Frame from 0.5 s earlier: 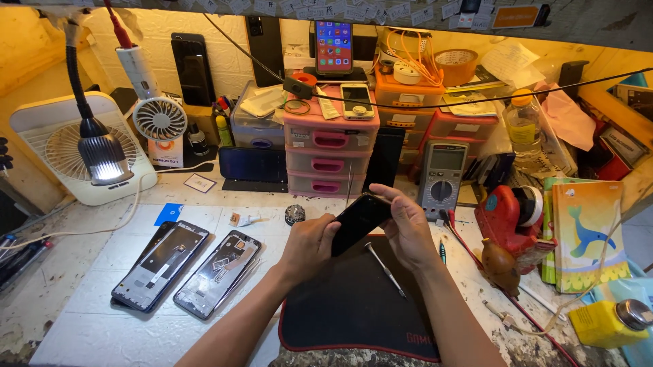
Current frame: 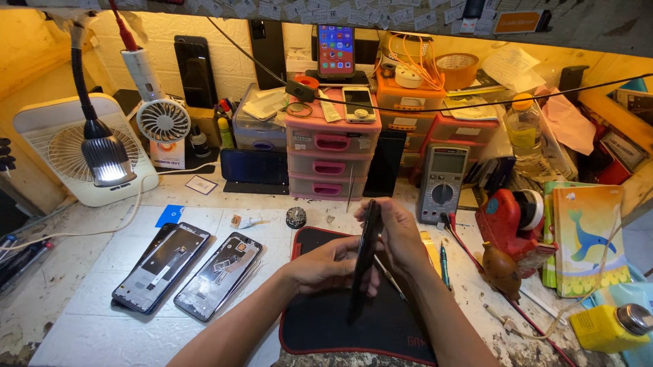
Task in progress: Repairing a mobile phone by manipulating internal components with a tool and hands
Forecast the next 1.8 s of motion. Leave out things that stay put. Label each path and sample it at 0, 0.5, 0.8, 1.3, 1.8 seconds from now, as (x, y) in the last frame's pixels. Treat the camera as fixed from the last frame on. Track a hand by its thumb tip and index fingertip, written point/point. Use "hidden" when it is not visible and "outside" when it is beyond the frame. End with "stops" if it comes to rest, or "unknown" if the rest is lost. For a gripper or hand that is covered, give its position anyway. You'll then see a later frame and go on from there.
black smartphone: (364, 255) (339, 209) (327, 220) (338, 229) (331, 278)
left hand: (361, 266)/(379, 255) (331, 211)/(334, 206) (307, 199)/(321, 199) (313, 203)/(329, 202) (297, 196)/(307, 192)
right hand: (386, 196)/(364, 202) (350, 220)/(362, 245) (344, 231)/(358, 255) (347, 233)/(326, 217) (338, 315)/(314, 253)

